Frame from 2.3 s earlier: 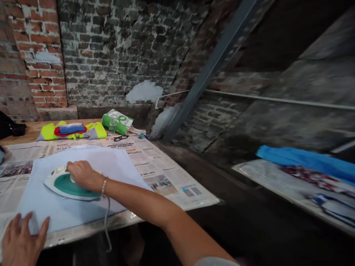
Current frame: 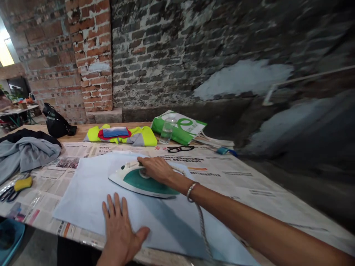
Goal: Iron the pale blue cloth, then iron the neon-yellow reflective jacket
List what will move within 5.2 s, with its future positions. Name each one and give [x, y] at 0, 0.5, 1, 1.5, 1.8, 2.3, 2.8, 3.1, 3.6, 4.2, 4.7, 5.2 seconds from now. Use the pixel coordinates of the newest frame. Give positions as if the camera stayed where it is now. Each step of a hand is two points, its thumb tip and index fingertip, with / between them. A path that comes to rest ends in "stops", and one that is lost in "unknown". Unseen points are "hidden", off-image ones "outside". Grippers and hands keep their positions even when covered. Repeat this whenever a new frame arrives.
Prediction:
green and white steam iron: [145, 180] [141, 168] [115, 165] [189, 181] [228, 191] [240, 237] [180, 203] [117, 198] [97, 169] [179, 174] [197, 205] outside
left hand: [144, 226]/[124, 198] [147, 228]/[125, 199] [135, 219]/[122, 196] [136, 219]/[122, 196] [136, 219]/[121, 195] [140, 223]/[122, 196] [84, 204]/[75, 193] [88, 209]/[73, 194] [86, 206]/[71, 191] [85, 203]/[71, 188] [120, 202]/[111, 185] [135, 212]/[120, 188]
right hand: [144, 169]/[139, 164] [141, 159]/[139, 154] [117, 153]/[114, 152] [193, 166]/[191, 161] [233, 177]/[230, 170] [245, 217]/[233, 207] [176, 184]/[172, 179] [116, 181]/[111, 179] [99, 157]/[98, 158] [187, 161]/[184, 156] [207, 192]/[198, 184] [309, 259]/[260, 239]

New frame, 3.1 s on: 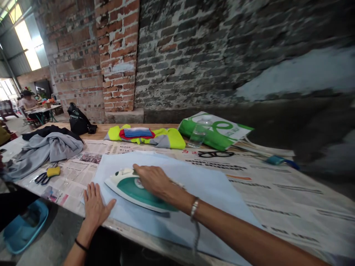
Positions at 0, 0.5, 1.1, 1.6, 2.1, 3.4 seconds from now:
green and white steam iron: [142, 191] [120, 163] [214, 177] [238, 211] outside [267, 215]
left hand: [110, 199]/[96, 184] [108, 195]/[94, 181] [107, 193]/[94, 178] [144, 196]/[134, 180] [159, 208]/[143, 184] [129, 175]/[124, 167]
right hand: [141, 176]/[136, 173] [123, 152]/[121, 153] [227, 163]/[223, 158] [252, 198]/[239, 189] outside/[327, 258] [238, 180]/[255, 190]

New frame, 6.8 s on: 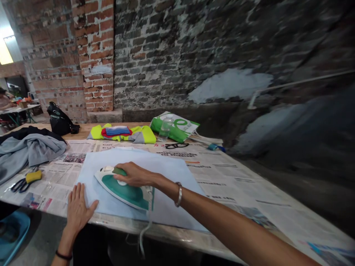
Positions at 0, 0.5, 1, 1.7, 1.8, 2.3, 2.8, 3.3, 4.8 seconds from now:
green and white steam iron: [125, 188] [104, 168] [155, 178] [223, 196] [215, 196] [206, 202] [183, 175] [177, 170] hidden
left hand: [94, 200]/[83, 185] [93, 197]/[81, 183] [92, 197]/[80, 183] [92, 192]/[83, 179] [106, 192]/[99, 177] [165, 215]/[154, 192] [165, 216]/[163, 199] [165, 220]/[175, 211] [174, 241]/[173, 210]
right hand: [114, 177]/[115, 176] [96, 155]/[101, 154] [145, 160]/[148, 160] [203, 167]/[210, 174] [201, 172]/[204, 178] [195, 175]/[199, 178] [175, 156]/[178, 161] [167, 150]/[169, 154] unknown

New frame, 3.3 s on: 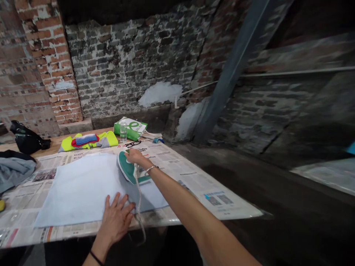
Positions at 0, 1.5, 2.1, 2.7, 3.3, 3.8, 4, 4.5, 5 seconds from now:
green and white steam iron: [134, 168] hidden [147, 172] [138, 196] [111, 201] [99, 208] [104, 211] [178, 205] [125, 199]
left hand: [129, 215]/[135, 204] [138, 231]/[134, 204] [139, 232]/[136, 205] [71, 210]/[68, 201] [54, 218]/[52, 208] [52, 215]/[50, 205] [52, 214]/[49, 205] [52, 214]/[50, 205] [48, 220]/[49, 215]

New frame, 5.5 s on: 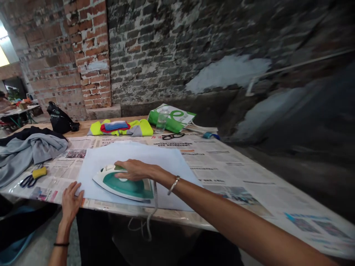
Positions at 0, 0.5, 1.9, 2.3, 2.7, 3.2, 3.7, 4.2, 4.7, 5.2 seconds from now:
green and white steam iron: [124, 184] [117, 188] [143, 160] [189, 163] [195, 163] [191, 174] [209, 198] [161, 163] [189, 151] [214, 167]
left hand: [80, 191]/[80, 184] [88, 200]/[89, 196] [94, 183]/[88, 174] [92, 183]/[88, 174] [91, 182]/[88, 173] [91, 181]/[90, 174] [92, 182]/[88, 173] stops
right hand: [115, 177]/[115, 169] [107, 181]/[106, 175] [136, 146]/[140, 145] [181, 144]/[188, 145] [188, 144]/[192, 144] [187, 169]/[190, 164] [208, 188]/[210, 185] [160, 154]/[157, 149] [191, 142]/[190, 138] [217, 159]/[212, 156]

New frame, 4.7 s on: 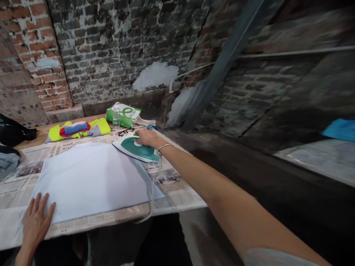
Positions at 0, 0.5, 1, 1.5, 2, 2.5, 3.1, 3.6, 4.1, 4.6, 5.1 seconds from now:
green and white steam iron: [136, 149] [152, 161] [130, 190] [108, 188] [102, 164] [97, 173] [77, 167] [73, 179] [130, 157] [137, 163] [149, 188]
left hand: [52, 208]/[50, 196] [53, 206]/[50, 195] [53, 207]/[48, 198] [92, 223]/[93, 213] [122, 231]/[110, 210] [117, 228]/[109, 209] [116, 225]/[109, 209] [106, 221]/[106, 206] [105, 220]/[106, 206] [105, 218]/[105, 205] [106, 218]/[105, 204]
right hand: [137, 141]/[136, 137] [153, 154]/[150, 152] [129, 179]/[124, 178] [108, 179]/[104, 176] [101, 157]/[99, 152] [94, 165]/[92, 161] [75, 160]/[72, 157] [69, 166]/[68, 168] [130, 147]/[129, 144] [137, 157]/[135, 153] [153, 178]/[146, 175]

